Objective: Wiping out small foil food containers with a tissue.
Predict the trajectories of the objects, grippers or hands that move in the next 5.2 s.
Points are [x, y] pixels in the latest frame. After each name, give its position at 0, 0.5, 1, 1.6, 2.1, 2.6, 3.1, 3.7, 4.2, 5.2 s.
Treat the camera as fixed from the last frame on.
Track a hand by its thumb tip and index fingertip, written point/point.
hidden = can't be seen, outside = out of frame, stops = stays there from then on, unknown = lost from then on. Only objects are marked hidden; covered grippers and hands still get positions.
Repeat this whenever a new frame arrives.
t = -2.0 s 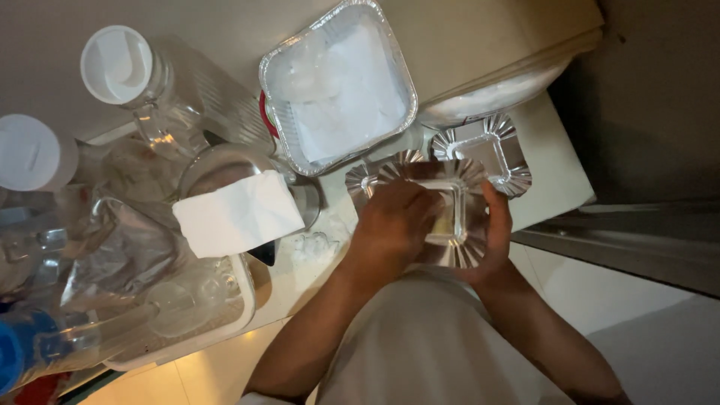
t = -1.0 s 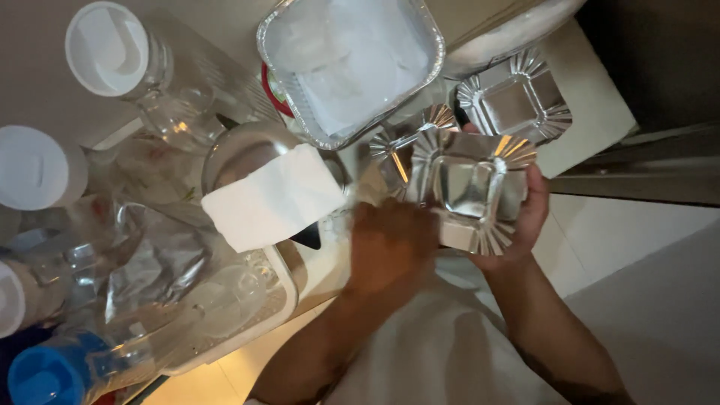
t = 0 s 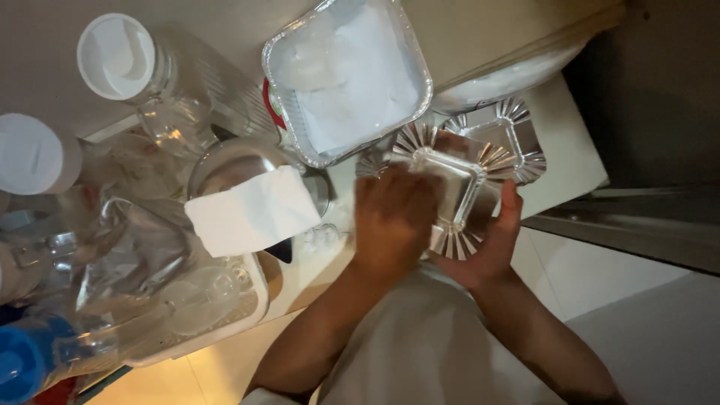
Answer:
square silver foil plate with brown underside: [444, 189] [476, 165] [428, 148] [464, 146] [442, 181] [463, 173] [463, 168] [465, 162] [464, 161] [452, 188]
small crumpled white tissue: hidden hidden hidden [388, 185] [448, 171] [483, 196] [477, 193] [445, 161] [462, 180] [456, 136]
left hand: [431, 199]/[439, 181] [448, 218]/[454, 206] [432, 200]/[424, 183] [394, 195]/[389, 177] [440, 197]/[449, 178] [466, 220]/[477, 198] [466, 214]/[476, 192] [444, 169]/[441, 172] [455, 198]/[461, 186] [455, 174]/[460, 148]
right hand: [515, 177]/[444, 163] [551, 152]/[490, 123] [520, 151]/[449, 141] [500, 170]/[480, 140] [494, 186]/[454, 164] [515, 179]/[465, 162] [509, 180]/[475, 162] [521, 163]/[472, 146] [519, 158]/[469, 144] [464, 213]/[461, 177]

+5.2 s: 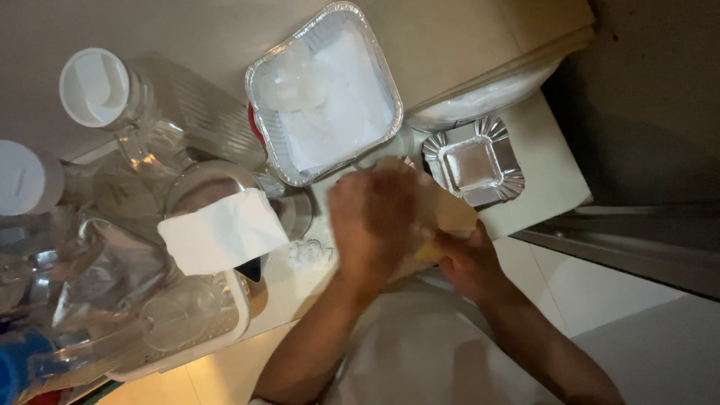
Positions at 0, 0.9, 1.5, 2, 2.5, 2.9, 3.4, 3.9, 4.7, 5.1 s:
square silver foil plate with brown underside: [425, 214] [431, 212] [430, 225] [427, 232] [423, 216] [400, 209] [404, 213] [399, 215] [416, 234] [396, 210]
small crumpled white tissue: [414, 171] [418, 183] [397, 172] [421, 195] [392, 182] [437, 213] [432, 216] [437, 224] [404, 206] [419, 214]
left hand: [415, 207]/[418, 183] [415, 210]/[417, 186] [396, 184]/[397, 167] [413, 205]/[418, 183] [388, 201]/[386, 186] [420, 238]/[419, 227] [427, 247]/[432, 232] [429, 249]/[434, 235] [401, 223]/[403, 202] [410, 226]/[416, 206]
right hand: [436, 239]/[435, 202] [443, 238]/[438, 203] [475, 226]/[473, 176] [446, 237]/[435, 215] [447, 232]/[445, 203] [430, 241]/[421, 207] [434, 241]/[429, 202] [437, 264]/[439, 198] [429, 249]/[430, 210] [424, 243]/[422, 205]

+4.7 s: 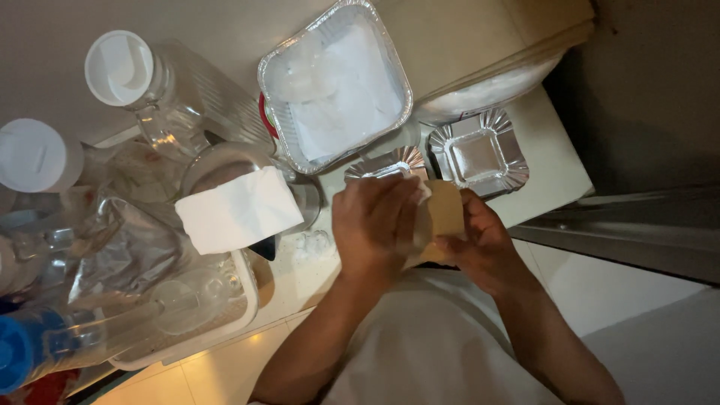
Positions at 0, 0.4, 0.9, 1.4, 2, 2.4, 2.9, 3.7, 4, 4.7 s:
square silver foil plate with brown underside: [428, 223] [407, 199] [421, 195] [408, 193] [432, 225] [423, 202] [433, 206] [446, 226] [444, 218] [443, 213]
small crumpled white tissue: [420, 189] [435, 196] [458, 192] [471, 195] [440, 179] [457, 187] [434, 171] [456, 183] [455, 181] [451, 192]
left hand: [417, 206]/[420, 185] [426, 209]/[433, 187] [449, 216]/[449, 192] [445, 219]/[454, 212] [429, 199]/[429, 181] [439, 209]/[440, 193] [424, 197]/[419, 186] [437, 203]/[436, 187] [441, 204]/[445, 185] [441, 198]/[444, 187]
right hand: [440, 237]/[441, 199] [435, 232]/[432, 195] [452, 223]/[460, 182] [448, 234]/[445, 184] [448, 230]/[437, 206] [454, 228]/[443, 217] [454, 226]/[445, 209] [458, 243]/[456, 185] [451, 239]/[445, 216] [448, 234]/[442, 210]

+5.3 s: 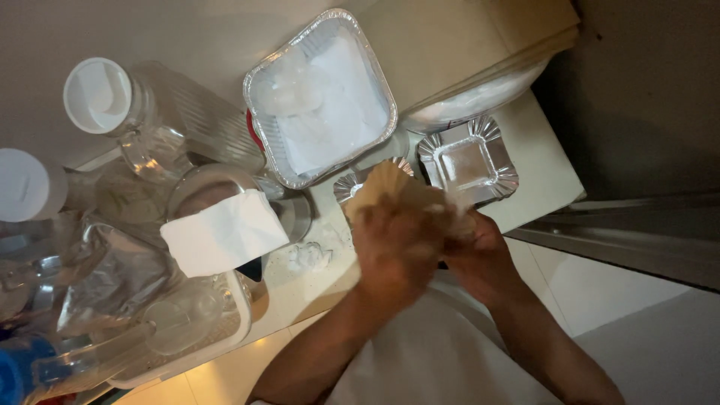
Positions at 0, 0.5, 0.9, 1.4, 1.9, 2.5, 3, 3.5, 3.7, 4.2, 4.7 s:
square silver foil plate with brown underside: [401, 202] [398, 205] [473, 184] [486, 157] [462, 160] [471, 159] stops
square silver foil plate with brown underside: [356, 187] [356, 187] [356, 187] [356, 187] [356, 187] [361, 202] [376, 197] [375, 247] [377, 231] [360, 228] [348, 206]
small crumpled white tissue: [454, 211] [465, 217] [388, 183] [389, 211] [366, 258] [353, 252] [343, 245] [359, 227] [386, 234] [400, 218] [378, 185]
left hand: [447, 235]/[452, 217] [437, 246]/[445, 241] [380, 195]/[378, 189] [377, 213]/[384, 205] [359, 269]/[359, 260] [348, 269]/[349, 262] [340, 260]/[336, 250] [358, 252]/[357, 238] [392, 266]/[387, 246] [386, 253]/[387, 236] [366, 212]/[365, 204]
right hand: [445, 240]/[441, 204] [449, 250]/[456, 227] [497, 225]/[502, 188] [490, 203]/[456, 181] [439, 232]/[429, 186] [414, 193]/[424, 190] [433, 201]/[433, 176] [413, 257]/[396, 230] [439, 221]/[395, 219] [428, 201]/[381, 208] [420, 177]/[369, 187]

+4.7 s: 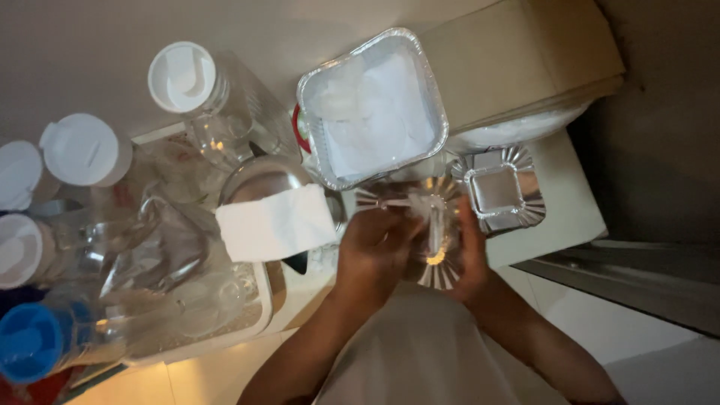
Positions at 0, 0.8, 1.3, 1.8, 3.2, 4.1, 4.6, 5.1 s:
square silver foil plate with brown underside: [412, 228] [430, 224] [418, 224] [435, 219] [437, 216] [444, 209] [446, 213] [435, 217]
small crumpled white tissue: [425, 209] [417, 218] hidden hidden [446, 171] [431, 150] [456, 167] [484, 185]
left hand: [410, 233]/[409, 224] [415, 234]/[417, 215] [430, 232]/[434, 216] [411, 221]/[417, 203] [444, 189]/[450, 175] [434, 182]/[437, 159] [460, 200]/[469, 178] [470, 215]/[478, 193]
right hand: [466, 207]/[409, 208] [442, 249]/[468, 196] [476, 206]/[424, 204] [497, 200]/[444, 186] [508, 194]/[451, 182] [508, 196]/[451, 165] [531, 188]/[449, 166] [506, 197]/[457, 187]

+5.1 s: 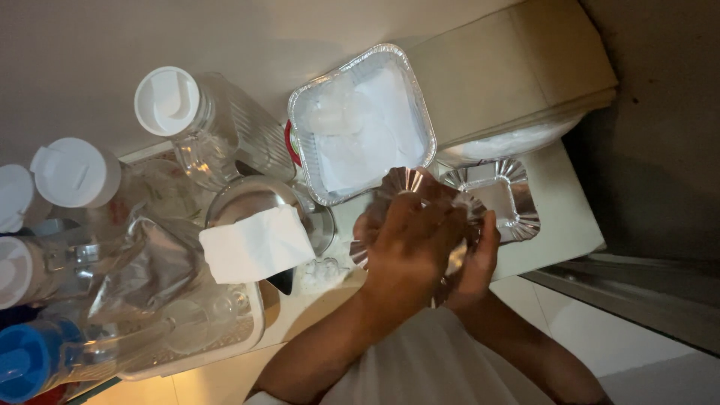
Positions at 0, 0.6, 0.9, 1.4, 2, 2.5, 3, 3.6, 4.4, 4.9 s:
square silver foil plate with brown underside: [419, 233] [412, 232] [427, 230] [420, 237] [449, 222] [451, 222] [462, 211] [466, 214] [455, 210] [454, 201]
small crumpled white tissue: [461, 205] [460, 203] [448, 192] [469, 212] hidden hidden hidden [441, 211] [430, 211] [416, 191]
left hand: [449, 235]/[455, 213] [445, 233]/[455, 208] [442, 220]/[446, 202] [452, 231]/[457, 217] [447, 234]/[448, 221] [454, 244]/[461, 226] [451, 256]/[459, 239] [438, 228]/[443, 219] [425, 217]/[426, 207] [423, 214]/[422, 206]
right hand: [491, 211]/[441, 200] [486, 221]/[450, 203] [494, 227]/[464, 209] [495, 227]/[459, 210] [523, 218]/[473, 196] [527, 211]/[483, 190] [538, 201]/[477, 174] [516, 231]/[500, 185] [458, 223]/[499, 185] [477, 222]/[474, 200]

